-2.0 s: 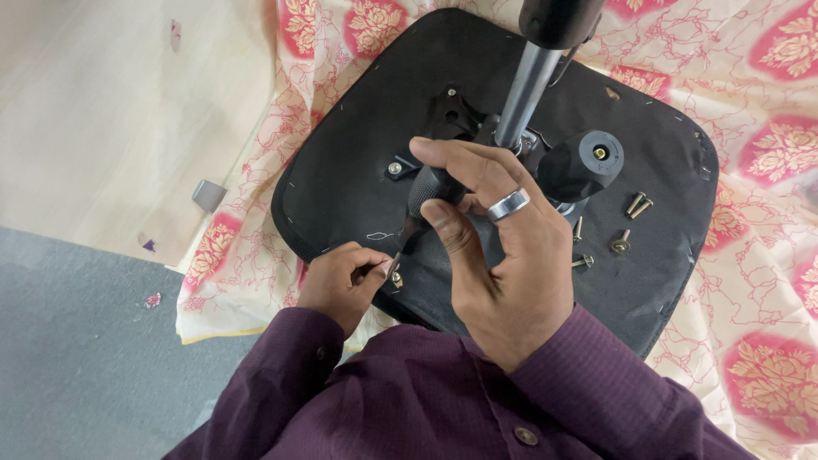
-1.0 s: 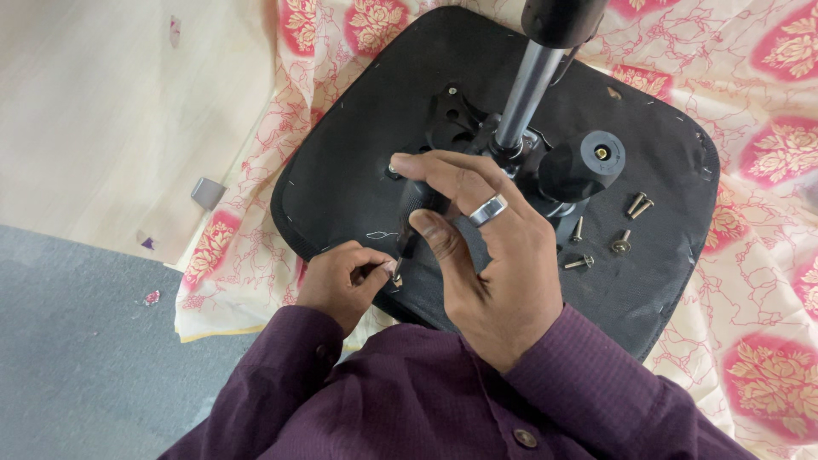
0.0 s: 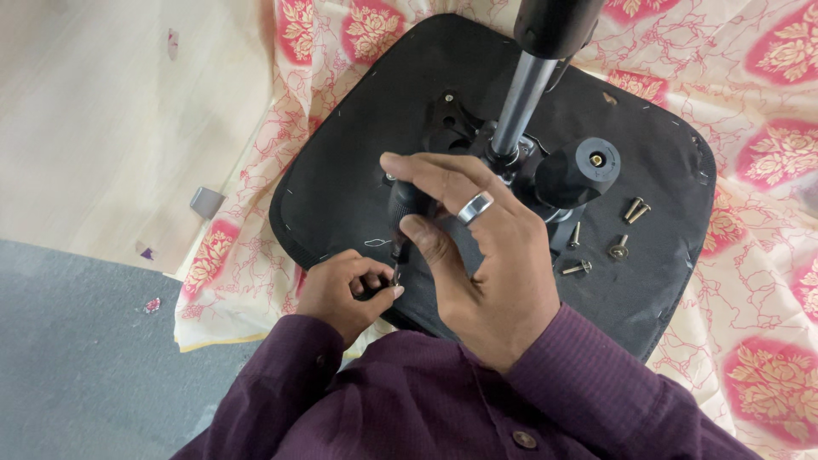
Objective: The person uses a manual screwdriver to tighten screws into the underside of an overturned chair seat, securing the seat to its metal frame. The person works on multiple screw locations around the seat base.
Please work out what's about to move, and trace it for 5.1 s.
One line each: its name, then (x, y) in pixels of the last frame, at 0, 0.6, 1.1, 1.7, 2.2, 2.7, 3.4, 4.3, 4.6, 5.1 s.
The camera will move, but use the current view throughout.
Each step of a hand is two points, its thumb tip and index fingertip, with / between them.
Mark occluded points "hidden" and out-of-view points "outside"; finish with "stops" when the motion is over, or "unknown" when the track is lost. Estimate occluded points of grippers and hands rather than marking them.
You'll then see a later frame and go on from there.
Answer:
right hand: (411, 226)/(396, 164) (405, 223)/(388, 165) (396, 230)/(377, 177) (372, 240)/(373, 185) (382, 231)/(379, 180) (388, 225)/(379, 181) (396, 219)/(389, 167) (378, 231)/(372, 175) (389, 224)/(380, 172) (386, 223)/(373, 168)

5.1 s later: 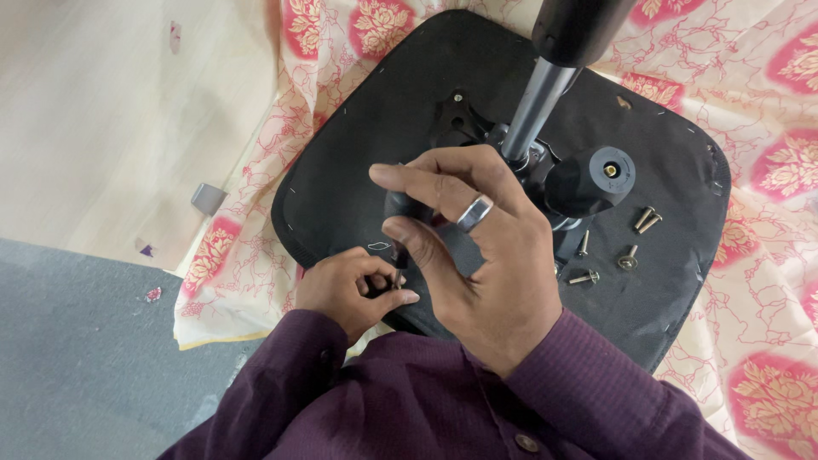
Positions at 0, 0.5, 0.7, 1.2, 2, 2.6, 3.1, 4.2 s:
right hand: (394, 227)/(383, 170) (374, 244)/(372, 189) (395, 231)/(377, 174) (372, 239)/(366, 186) (396, 226)/(390, 165) (420, 220)/(408, 168) (380, 239)/(386, 189) (380, 241)/(401, 182)

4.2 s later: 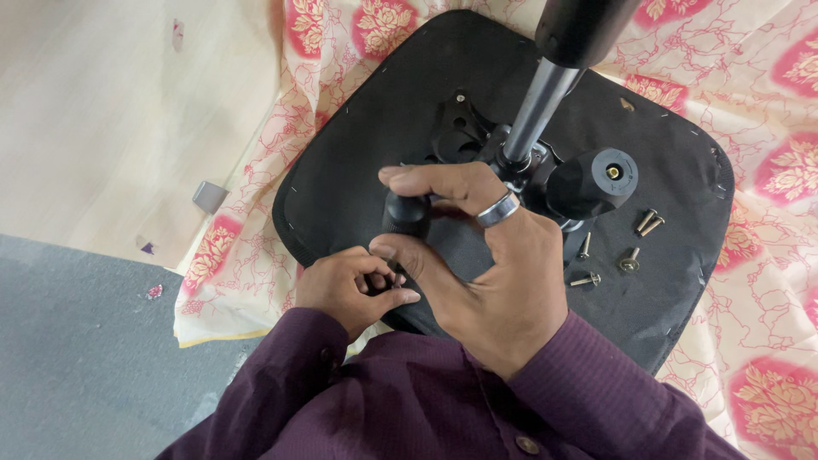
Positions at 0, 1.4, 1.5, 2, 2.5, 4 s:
black-handled screwdriver: (405, 224) (389, 242) (392, 235) (394, 229) (400, 223) (406, 229)
right hand: (379, 242)/(401, 183) (397, 247)/(370, 207) (402, 243)/(375, 198) (391, 241)/(378, 194) (384, 231)/(382, 184) (384, 235)/(387, 182)

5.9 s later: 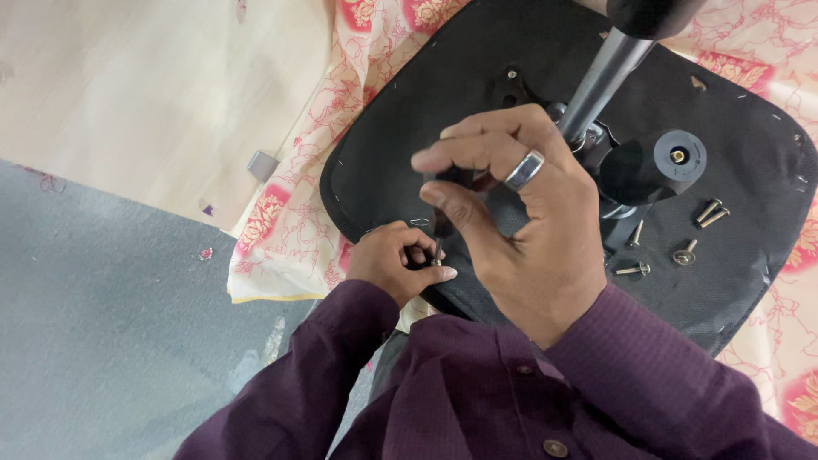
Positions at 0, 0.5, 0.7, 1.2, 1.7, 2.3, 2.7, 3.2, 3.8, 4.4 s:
black-handled screwdriver: (447, 202) (438, 205) (437, 200) (433, 204) (436, 196) (438, 195) (449, 195) (444, 198) (435, 199) (430, 201)
right hand: (429, 184)/(423, 143) (434, 192)/(420, 138) (449, 186)/(429, 138) (440, 187)/(417, 141) (440, 190)/(419, 136) (449, 190)/(428, 130) (428, 193)/(428, 144) (451, 180)/(427, 129) (414, 203)/(400, 141) (412, 197)/(398, 151)

